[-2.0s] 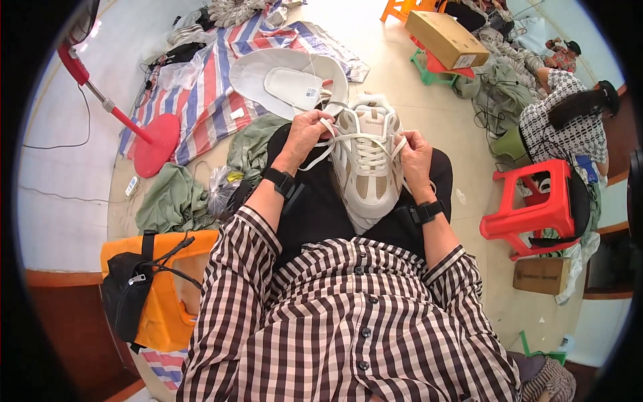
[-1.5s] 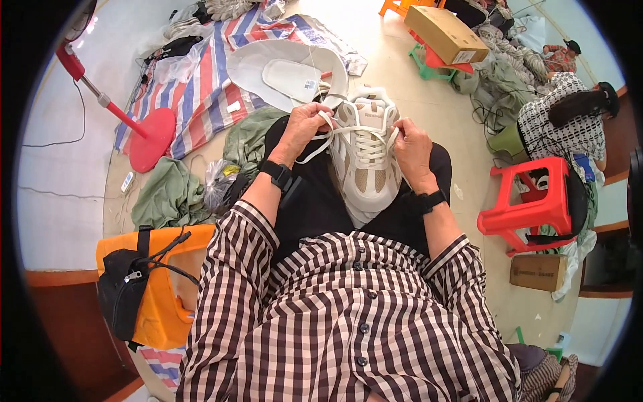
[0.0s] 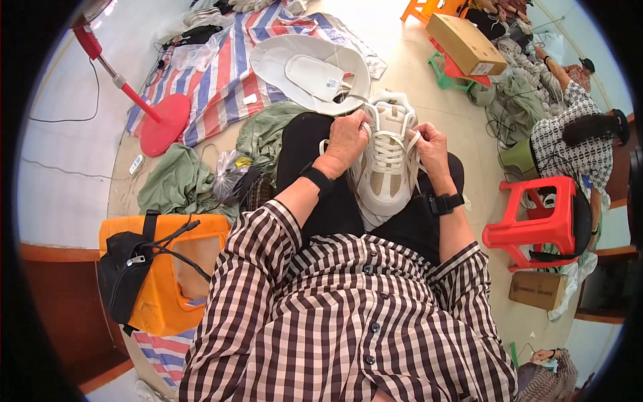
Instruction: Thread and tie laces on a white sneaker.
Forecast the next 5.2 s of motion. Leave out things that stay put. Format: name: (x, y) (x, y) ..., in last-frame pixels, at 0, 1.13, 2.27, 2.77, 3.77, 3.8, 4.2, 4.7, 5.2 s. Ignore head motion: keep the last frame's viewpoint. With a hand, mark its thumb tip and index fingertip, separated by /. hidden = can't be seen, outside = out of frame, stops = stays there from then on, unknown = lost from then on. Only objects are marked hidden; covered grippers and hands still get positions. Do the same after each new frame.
white shoelace: (387, 143) (384, 146) (388, 145) (383, 147) (380, 152) (380, 152) (381, 156) (381, 157) (390, 142)
left hand: (361, 124)/(366, 122) (359, 131)/(361, 131) (366, 128)/(367, 132) (362, 131)/(365, 132) (357, 135)/(359, 137) (358, 135)/(359, 136) (359, 130)/(359, 128) (361, 122)/(361, 122) (353, 117)/(357, 120)
right hand: (408, 130)/(410, 133) (427, 154)/(422, 135) (545, 305)/(528, 306) (388, 117)/(383, 118) (375, 128)/(373, 129) (375, 128)/(373, 129) (377, 128)/(372, 129) (377, 129)/(374, 124) (464, 134)/(461, 126)

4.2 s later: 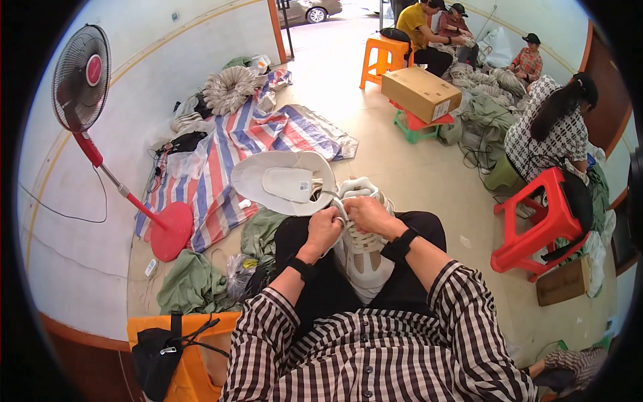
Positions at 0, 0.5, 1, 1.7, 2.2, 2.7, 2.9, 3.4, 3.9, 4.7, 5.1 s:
white shoelace: (362, 236) (362, 237) (365, 223) (363, 224) (360, 227) (363, 227) (365, 223) (366, 221) (365, 223) (365, 223) (363, 229)
left hand: (338, 219)/(338, 217) (337, 213)/(337, 213) (327, 212)/(332, 214) (339, 223)/(340, 219) (342, 215)/(345, 208) (341, 243)/(347, 237) (342, 237)/(346, 232) (345, 236)/(348, 232) (335, 228)/(339, 221) (347, 206)/(351, 203) (363, 207)/(366, 211)
right hand: (351, 214)/(347, 216) (353, 214)/(349, 211) (430, 190)/(426, 183) (403, 199)/(400, 192) (371, 209)/(369, 205) (376, 209)/(375, 207) (387, 198)/(387, 196) (411, 200)/(409, 196) (419, 189)/(417, 186) (395, 230)/(387, 216) (382, 222)/(379, 214)

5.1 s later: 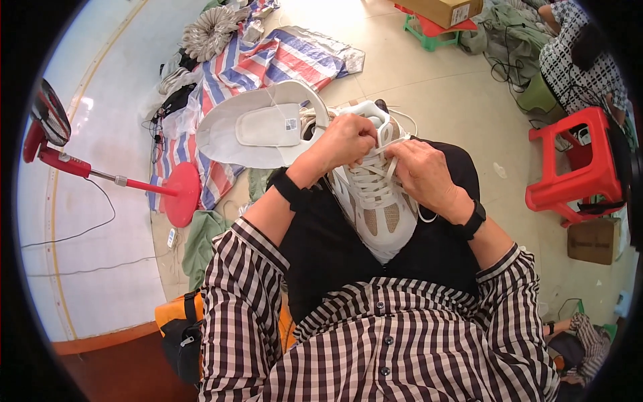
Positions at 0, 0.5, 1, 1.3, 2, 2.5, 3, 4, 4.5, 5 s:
left hand: (370, 141)/(376, 145) (375, 149)/(382, 156) (375, 146)/(372, 146) (339, 157)/(340, 151) (207, 211)/(206, 208) (276, 188)/(276, 176) (326, 163)/(328, 162) (298, 175)/(300, 174) (330, 167)/(336, 158) (349, 164)/(350, 160)
right hand: (398, 161)/(392, 150) (401, 154)/(395, 147) (401, 142)/(397, 140) (417, 142)/(409, 146) (396, 151)/(397, 147) (398, 164)/(393, 154) (393, 150)/(394, 160) (389, 154)/(391, 163) (395, 147)/(390, 150) (386, 151)/(384, 146)

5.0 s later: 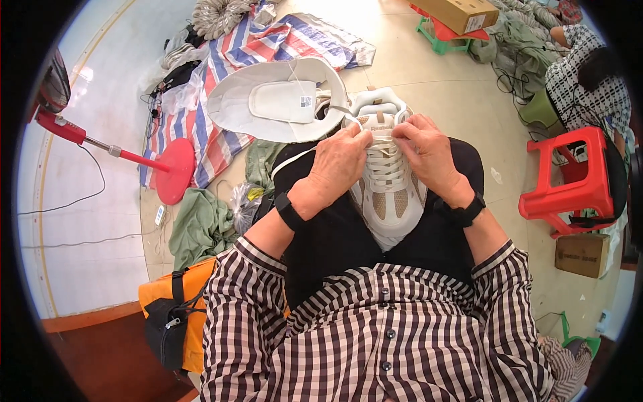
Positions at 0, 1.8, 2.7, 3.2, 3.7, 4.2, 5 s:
left hand: (362, 148)/(363, 143) (348, 149)/(351, 143) (320, 149)/(320, 146) (310, 152)/(311, 146) (298, 155)/(298, 151) (261, 168)/(260, 170) (240, 174)/(240, 174)
right hand: (400, 139)/(399, 133) (400, 138)/(402, 136) (438, 131)/(434, 123) (411, 150)/(405, 140) (407, 150)/(410, 147) (422, 136)/(415, 126) (456, 132)/(454, 131)

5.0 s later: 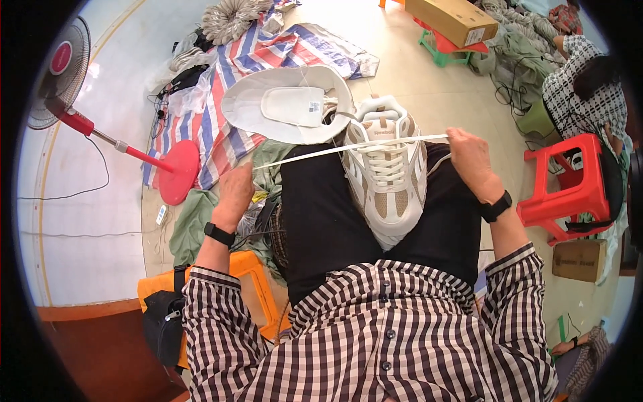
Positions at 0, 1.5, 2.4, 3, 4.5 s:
left hand: (247, 174)/(247, 174) (307, 135)/(309, 129) (352, 137)/(354, 135) (354, 138)/(354, 138) (350, 143)/(347, 148)
right hand: (454, 139)/(452, 137) (477, 154)/(473, 147) (414, 132)/(409, 121) (409, 136)/(405, 125) (409, 138)/(405, 134)

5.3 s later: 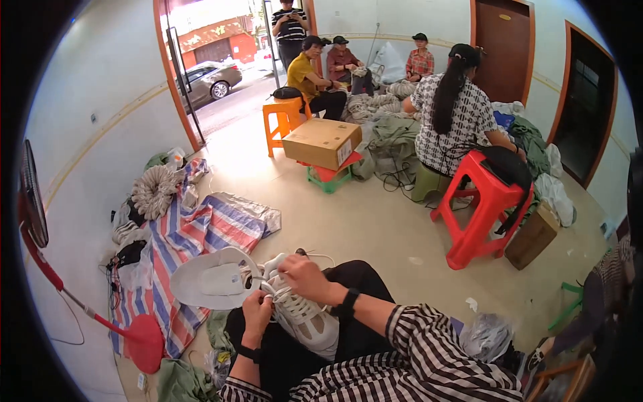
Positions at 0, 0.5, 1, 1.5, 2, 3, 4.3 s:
left hand: (268, 297)/(269, 300) (271, 297)/(270, 298) (269, 295)/(267, 295) (268, 297)/(268, 296) (273, 300)/(273, 300) (268, 311)/(270, 302) (257, 297)/(259, 292)
right hand: (286, 273)/(285, 270) (279, 288)/(275, 287) (279, 290)/(278, 288) (292, 278)/(287, 272) (348, 240)/(348, 237) (289, 279)/(289, 276) (288, 267)/(288, 267)

